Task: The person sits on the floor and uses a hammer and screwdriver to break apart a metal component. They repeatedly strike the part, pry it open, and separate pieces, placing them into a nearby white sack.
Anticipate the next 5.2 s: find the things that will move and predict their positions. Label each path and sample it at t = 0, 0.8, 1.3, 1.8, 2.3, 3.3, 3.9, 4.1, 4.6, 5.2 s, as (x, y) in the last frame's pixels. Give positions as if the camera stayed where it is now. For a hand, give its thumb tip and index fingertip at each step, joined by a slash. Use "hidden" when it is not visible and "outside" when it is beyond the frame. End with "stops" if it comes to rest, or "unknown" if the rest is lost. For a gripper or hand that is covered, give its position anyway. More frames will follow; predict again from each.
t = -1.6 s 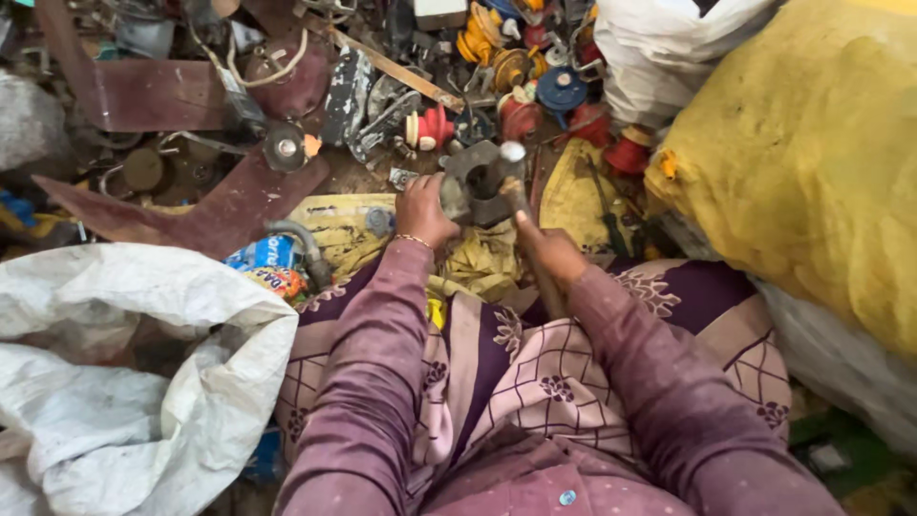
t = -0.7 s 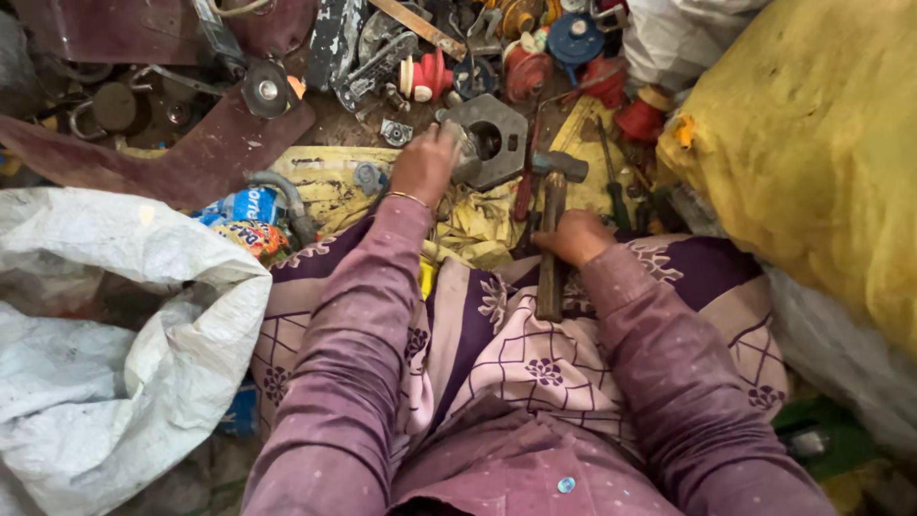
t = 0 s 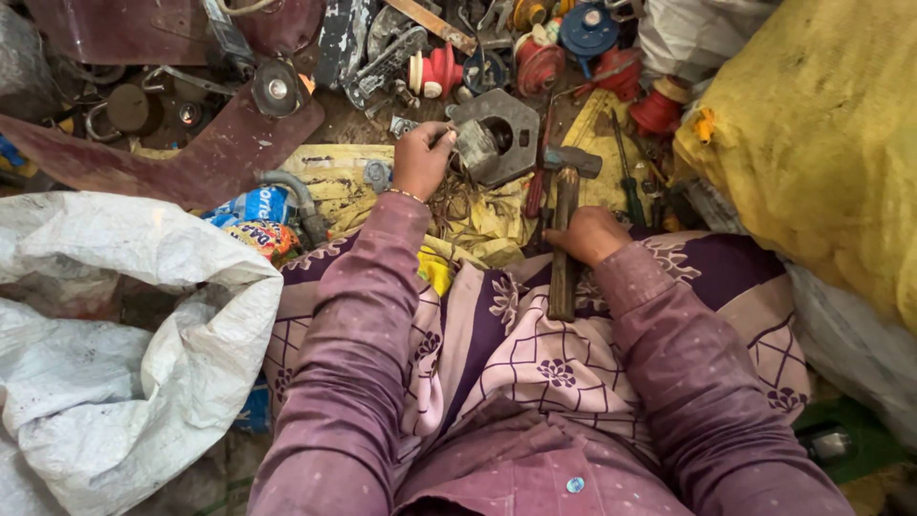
wooden-handled hammer: (565, 215) (564, 214) (565, 213) (566, 212) (568, 216) (564, 217) (568, 215) (567, 212) (568, 196) (619, 151)
small grey metal motor core with wire windings: (473, 145) (473, 143) (473, 144) (476, 143) (481, 146) (475, 155) (484, 162) (472, 157) (465, 147) (486, 147)
left hand: (453, 136)/(451, 127) (477, 146)/(460, 124) (454, 134)/(458, 115) (484, 175)/(463, 110) (488, 183)/(458, 112) (485, 165)/(448, 129) (466, 197)/(496, 140) (494, 180)/(446, 132) (489, 188)/(445, 128) (497, 179)/(459, 123)
right hand: (547, 236)/(579, 236) (546, 237)/(579, 237) (546, 235)/(575, 237) (546, 232)/(576, 235) (546, 235)/(576, 234) (546, 233)/(574, 232) (551, 229)/(577, 226) (550, 228)/(573, 226) (568, 193)/(558, 203) (590, 194)/(624, 145)

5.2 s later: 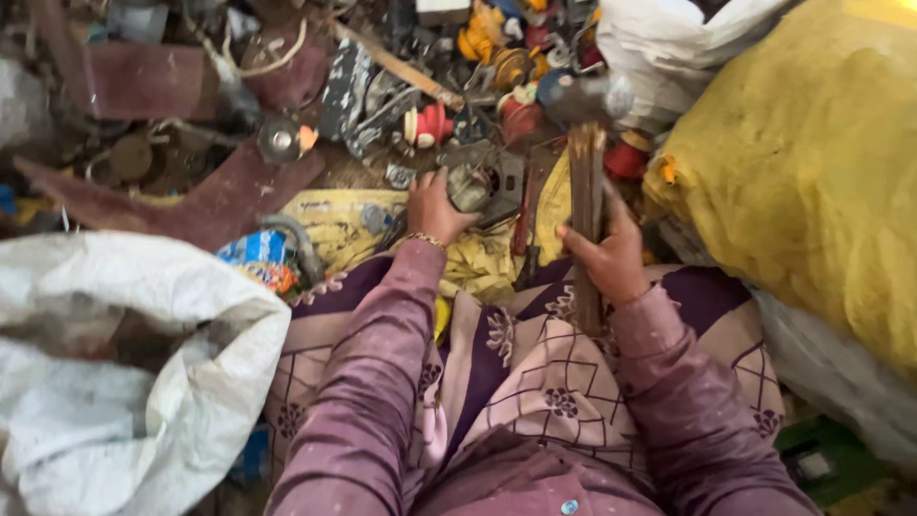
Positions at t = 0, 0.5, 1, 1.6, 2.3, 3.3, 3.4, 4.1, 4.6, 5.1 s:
wooden-handled hammer: (586, 186) (518, 216) (612, 147) (773, 106) (651, 159) (519, 212) (529, 224) (532, 206) stops
small grey metal motor core with wire windings: (468, 188) (464, 186) (470, 180) (465, 186) (455, 194) (448, 191) (448, 203) (466, 200) stops
left hand: (480, 217)/(444, 167) (478, 214)/(451, 163) (474, 218)/(451, 165) (470, 222)/(448, 168) (464, 228)/(443, 173) (456, 229)/(442, 170) (450, 225)/(437, 168) (465, 217)/(463, 171) (462, 231)/(466, 174) (460, 228)/(463, 177)
right hand: (564, 224)/(590, 181) (507, 234)/(525, 219) (565, 191)/(565, 200) (690, 141)/(659, 158) (631, 165)/(611, 199) (502, 214)/(502, 243) (508, 223)/(508, 252) (478, 220)/(482, 171) (480, 217)/(478, 183) (478, 220)/(490, 219)

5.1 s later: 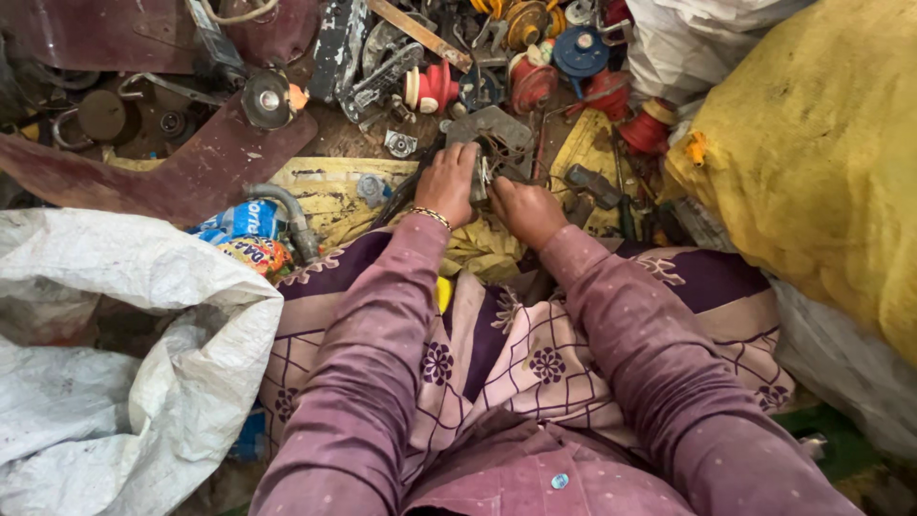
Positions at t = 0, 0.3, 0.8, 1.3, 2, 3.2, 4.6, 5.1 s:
small grey metal motor core with wire windings: (480, 178) (489, 176) (486, 170) (490, 179) (493, 180) (480, 165) (471, 156) (476, 152)
left hand: (469, 202)/(475, 146) (473, 188)/(482, 143) (477, 183)/(480, 145) (474, 180)/(487, 148) (470, 184)/(485, 145) (481, 158)/(458, 131) (478, 187)/(449, 122) (489, 185)/(453, 142)
right hand: (490, 195)/(502, 193) (497, 196)/(508, 197) (487, 186)/(501, 148) (492, 173)/(501, 164) (503, 184)/(498, 164) (518, 169)/(529, 161) (515, 167)/(516, 156) (582, 147)/(614, 117)

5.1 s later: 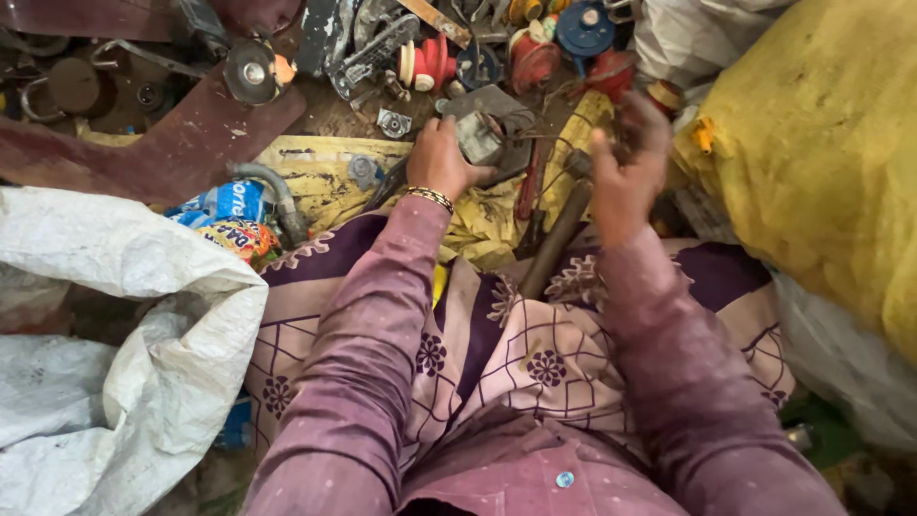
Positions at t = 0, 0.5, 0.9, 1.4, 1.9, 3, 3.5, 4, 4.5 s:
wooden-handled hammer: (567, 219) (581, 249) (647, 233) (545, 204) (763, 206) (622, 199) (544, 207) (758, 143) (710, 167)
small grey metal motor core with wire windings: (479, 138) (476, 141) (472, 140) (458, 148) (471, 146) (463, 148) (456, 156) (464, 159) (461, 165)
left hand: (491, 173)/(454, 126) (483, 181)/(446, 106) (481, 178)/(447, 117) (479, 186)/(455, 125) (480, 181)/(446, 120) (475, 190)/(452, 118) (470, 190)/(453, 130) (467, 197)/(450, 141) (466, 195)/(447, 141)
right hand: (593, 138)/(629, 106) (581, 201)/(572, 208) (594, 198)/(602, 183) (508, 207)/(530, 169) (582, 190)/(589, 169) (579, 165)/(561, 197) (517, 175)/(519, 192) (669, 136)/(622, 158) (669, 143)/(617, 172)

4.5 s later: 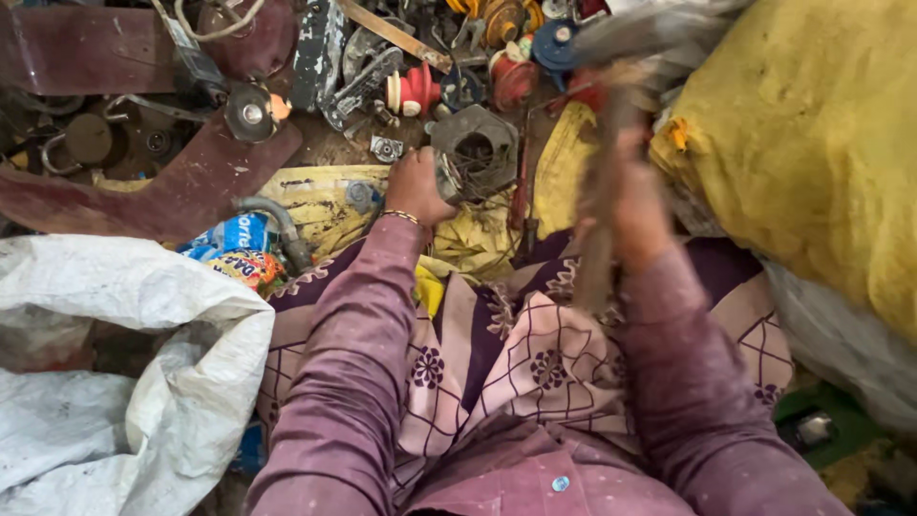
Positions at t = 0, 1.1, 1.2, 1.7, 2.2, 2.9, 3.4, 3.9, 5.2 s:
wooden-handled hammer: (616, 143) (499, 194) (515, 179) (606, 143) (540, 187) (520, 198) stops
small grey metal motor core with wire windings: (447, 176) (434, 169) (448, 171) (459, 159) (461, 162) (456, 166) stops
left hand: (453, 204)/(431, 154) (432, 186)/(424, 154) (443, 190)/(430, 153) (484, 185)/(449, 126) (482, 170)/(452, 133) (427, 197)/(411, 165) (422, 204)/(402, 185) (419, 194)/(406, 195) (443, 179)/(457, 167)
right hand: (633, 138)/(590, 170) (493, 207)/(500, 235) (514, 195)/(514, 225) (589, 153)/(583, 175) (514, 201)/(518, 208) (507, 219)/(534, 212) stops

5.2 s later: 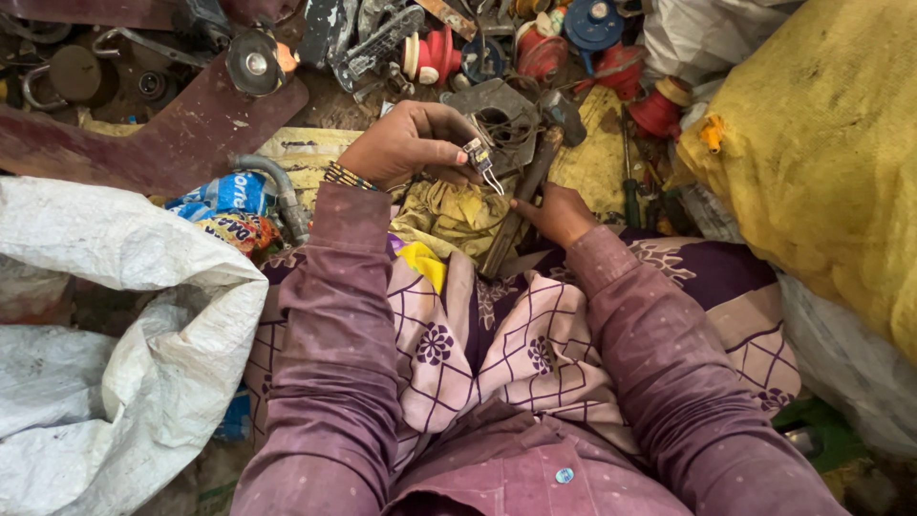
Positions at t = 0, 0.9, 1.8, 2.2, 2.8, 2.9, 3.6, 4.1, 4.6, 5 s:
small grey metal motor core with wire windings: (470, 136) (470, 134) (472, 135) (473, 136) (483, 134) (484, 140) (469, 148) (444, 141) (455, 140) (454, 144)
small circuit piece with white wire loops: (480, 159) (482, 160) (484, 161) (485, 163) (569, 138) (691, 106) hidden hidden hidden hidden
left hand: (460, 154)/(476, 142) (460, 156)/(477, 142) (462, 155)/(477, 143) (463, 160)/(481, 146) (482, 157)/(492, 146) (478, 146)/(486, 137) (451, 130)/(446, 121) (462, 165)/(421, 91) (465, 176)/(433, 110) (465, 181)/(430, 113)
right hand: (513, 204)/(539, 199) (512, 205)/(541, 202) (512, 206)/(537, 199) (514, 208)/(544, 202) (579, 152)/(575, 139) (692, 133)/(685, 117) (762, 164)/(803, 125) (492, 190)/(505, 167) (610, 171)/(623, 154) (593, 193)/(614, 181)

